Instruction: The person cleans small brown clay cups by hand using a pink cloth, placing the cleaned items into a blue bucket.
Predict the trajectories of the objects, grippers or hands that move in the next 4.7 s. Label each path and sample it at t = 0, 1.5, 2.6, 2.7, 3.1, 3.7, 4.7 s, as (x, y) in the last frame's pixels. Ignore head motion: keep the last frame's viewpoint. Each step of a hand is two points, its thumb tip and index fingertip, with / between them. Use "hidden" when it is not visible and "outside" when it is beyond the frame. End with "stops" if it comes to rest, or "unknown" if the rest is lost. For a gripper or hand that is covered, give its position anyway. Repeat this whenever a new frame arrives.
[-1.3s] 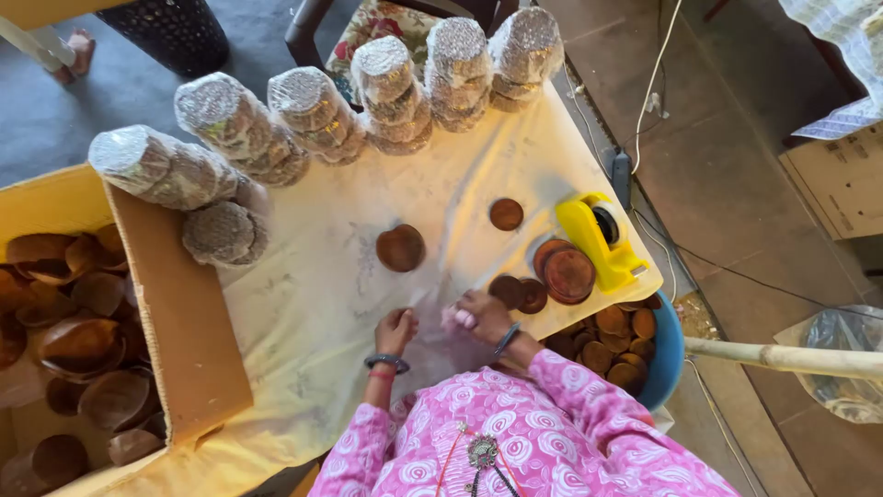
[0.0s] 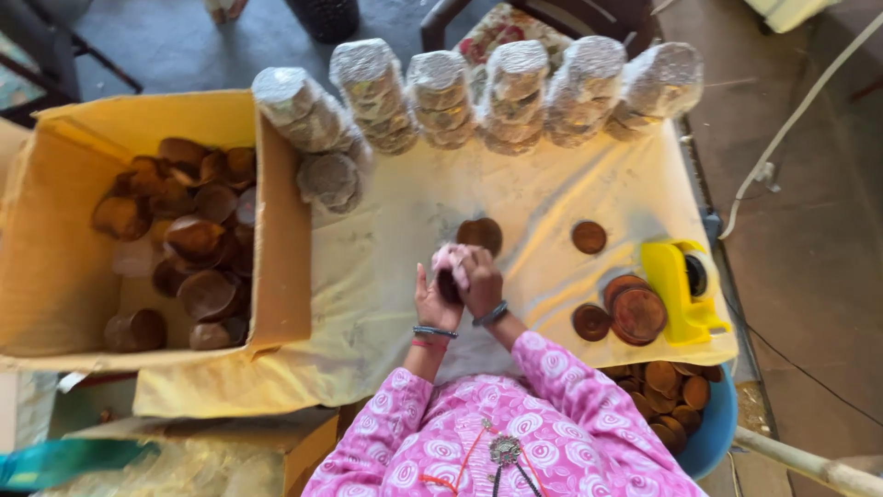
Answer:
pink cloth: (450, 261) (415, 273) (463, 304) (482, 284) (412, 279) (439, 263) (448, 271)
small dark brown clay saucer: (450, 286) (420, 251) (435, 261) (433, 263) (431, 267) (428, 274) (438, 284)
left hand: (420, 264)/(455, 248) (400, 253)/(424, 239) (426, 253)/(427, 239) (424, 256)/(426, 243) (400, 253)/(441, 240) (415, 254)/(441, 241) (433, 256)/(452, 251)
right hand: (459, 269)/(459, 248) (418, 280)/(415, 262) (458, 296)/(459, 291) (481, 275)/(484, 269) (410, 288)/(405, 270) (438, 266)/(437, 246) (442, 260)/(450, 253)

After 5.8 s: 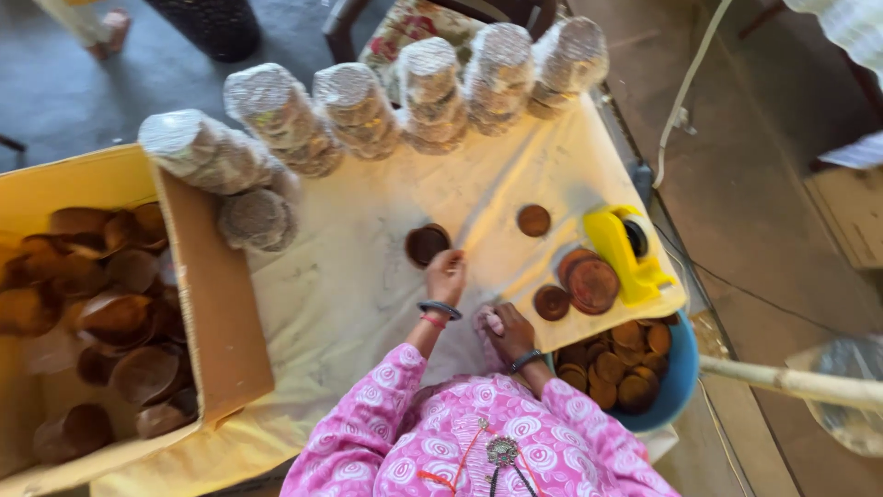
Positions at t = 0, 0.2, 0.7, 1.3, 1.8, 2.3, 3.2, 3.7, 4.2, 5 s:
pink cloth: (490, 331) (480, 330) (451, 325) (406, 318) (379, 332) (376, 313) (371, 296) (368, 305) (355, 311) (382, 306)
small dark brown clay saucer: (552, 302) (551, 304) (539, 295) (398, 297) (365, 301) (363, 300) (370, 311) (362, 301) (366, 302) (371, 303)
left hand: (463, 257)/(460, 252) (545, 308)/(543, 277) (533, 298)/(532, 289) (374, 287)/(409, 272) (345, 290)/(363, 269) (348, 290)/(364, 271) (353, 288)/(370, 273) (351, 290)/(380, 275) (344, 293)/(370, 274) (342, 286)/(367, 279)
right hand: (486, 322)/(492, 310) (493, 328)/(499, 318) (499, 324)/(504, 315) (404, 318)/(401, 306) (374, 331)/(374, 316) (372, 316)/(373, 302) (363, 292)/(368, 280) (358, 315)/(358, 291) (354, 317)/(343, 298) (372, 300)/(372, 289)

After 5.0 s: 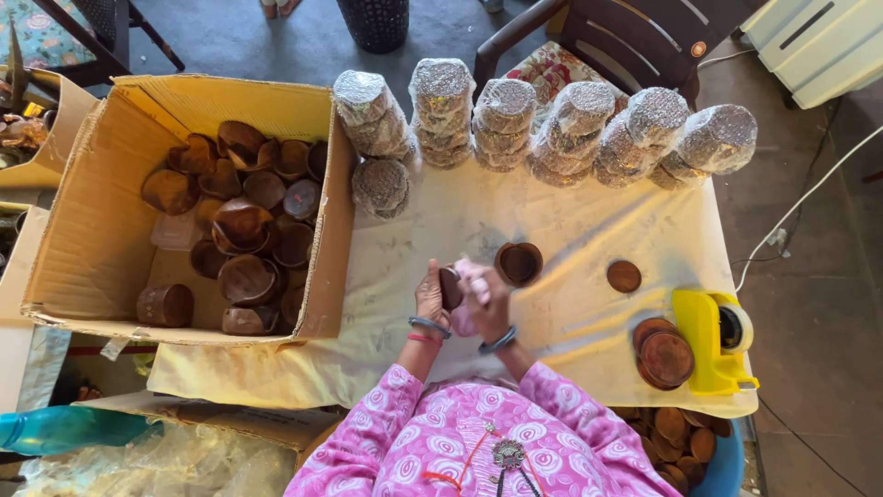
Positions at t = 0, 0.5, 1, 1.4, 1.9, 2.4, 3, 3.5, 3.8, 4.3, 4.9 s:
pink cloth: (470, 290) (461, 284) (471, 270) (461, 288) (463, 342) (564, 358) (567, 355) (570, 373) (570, 376) (562, 332) (488, 273)
small dark brown clay saucer: (450, 287) (444, 287) (456, 290) (453, 295) (453, 287) (509, 263) (524, 268) stops
small brown clay saucer: (624, 276) (624, 276) (624, 276) (624, 276) (624, 276) (624, 276) (624, 276) (628, 281) (620, 287) (524, 302) (479, 290)
left hand: (428, 263)/(450, 265) (424, 264)/(448, 249) (438, 266)/(469, 260) (440, 268)/(464, 260) (436, 269)/(445, 282) (503, 264)/(499, 260) (555, 270)/(553, 263) (619, 285)/(634, 270) (623, 284)/(621, 280) (512, 278)/(519, 272) (461, 266)/(485, 260)
right hand: (465, 280)/(467, 271) (452, 286)/(458, 269) (464, 274)/(466, 255) (457, 294)/(453, 270) (454, 318)/(450, 319) (565, 334)/(563, 330) (568, 333)/(563, 328) (573, 348)/(572, 341) (574, 348)/(574, 343) (583, 310)/(579, 303) (482, 278)/(490, 262)

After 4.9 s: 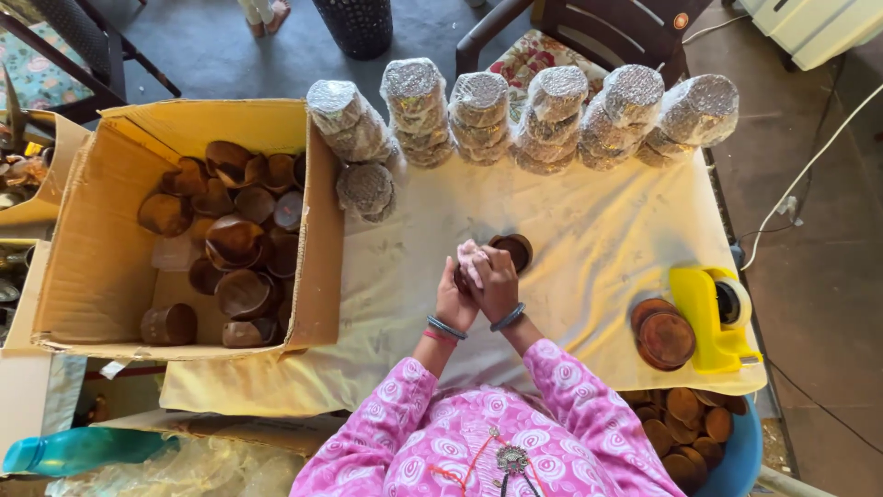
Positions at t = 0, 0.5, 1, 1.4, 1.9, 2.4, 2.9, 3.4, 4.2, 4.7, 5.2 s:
pink cloth: (469, 261) (447, 273) (443, 275) (448, 285) (469, 265) (453, 265) (438, 267) (441, 273) (445, 260) (438, 283) (439, 289)
small brown clay saucer: (464, 279) (455, 274) (447, 268) (441, 264) (449, 275) hidden hidden hidden (440, 271) (444, 261) (442, 263)
left hand: (448, 258)/(470, 250) (433, 257)/(454, 243) (427, 255)/(450, 244) (425, 254)/(439, 240) (428, 255)/(441, 259) (439, 256)/(455, 247) (424, 250)/(463, 240) (424, 249)/(450, 237) (424, 251)/(459, 237) (423, 249)/(450, 233) (422, 249)/(443, 234)
right hand: (464, 266)/(470, 250) (449, 285)/(448, 263) (442, 285)/(443, 264) (447, 298)/(447, 278) (470, 252)/(466, 247) (446, 265)/(450, 256) (438, 280)/(438, 255) (439, 289)/(436, 264) (438, 271)/(446, 246) (437, 293)/(435, 271) (437, 301)/(435, 277)

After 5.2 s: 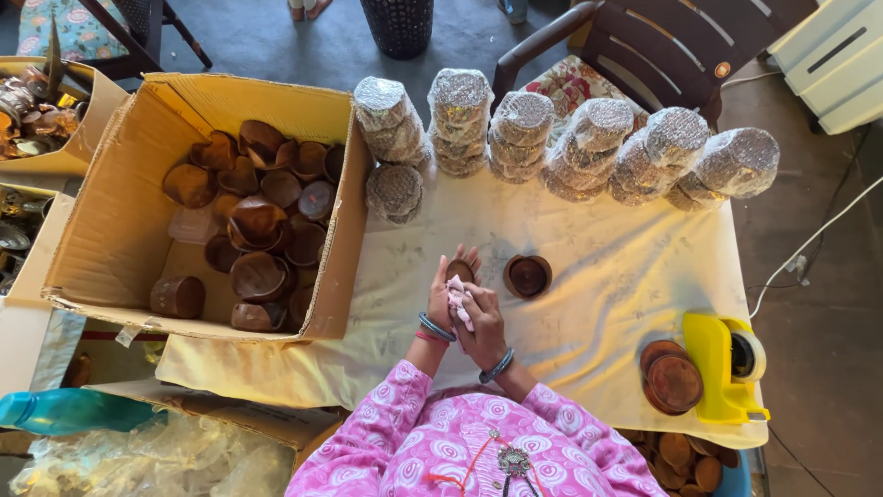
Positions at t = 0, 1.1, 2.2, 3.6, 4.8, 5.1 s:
pink cloth: (459, 301) (514, 298) (485, 298) (590, 356) (592, 341) (592, 341)
small brown clay saucer: (459, 273) (493, 278) (492, 274) (504, 285) stops
left hand: (442, 257)/(465, 245) (474, 276)/(468, 262) (464, 265)/(493, 277) (494, 315)/(488, 300) (480, 353)/(484, 357) (473, 354)/(476, 358)
right hand: (455, 313)/(456, 289) (516, 278)/(515, 272) (480, 300)/(486, 288) (604, 341)/(613, 335) outside outside

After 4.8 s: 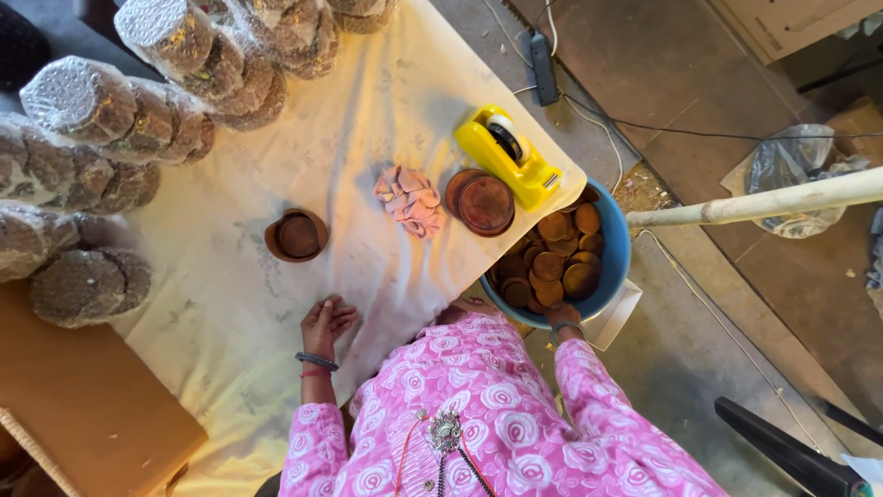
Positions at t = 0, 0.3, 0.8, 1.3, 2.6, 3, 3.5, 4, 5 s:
pink cloth: (410, 200) (410, 200) (410, 200) (410, 200) (368, 183) (387, 168) (360, 199) (238, 298) (252, 321)
wider dark brown clay disc: hidden hidden (534, 267) (533, 251) (332, 248) (341, 247) (280, 304) (240, 322) (219, 325)
wider reddish brown clay disc: hidden hidden hidden (526, 263) (343, 262) stops
left hand: (328, 301)/(339, 298) (323, 308)/(333, 305) (318, 306)/(329, 304) (315, 300)/(326, 298) (347, 278)/(322, 245) (359, 264)/(336, 231) (266, 302)/(259, 290) (208, 321)/(215, 289) (179, 336)/(189, 306)
right hand: (545, 306)/(548, 304) (542, 284)/(563, 272) (531, 279)/(564, 263) (537, 252)/(543, 251) (362, 214)/(350, 178) (378, 188)/(371, 170) (346, 206)/(338, 189) (227, 315)/(193, 302) (227, 334)/(198, 318)

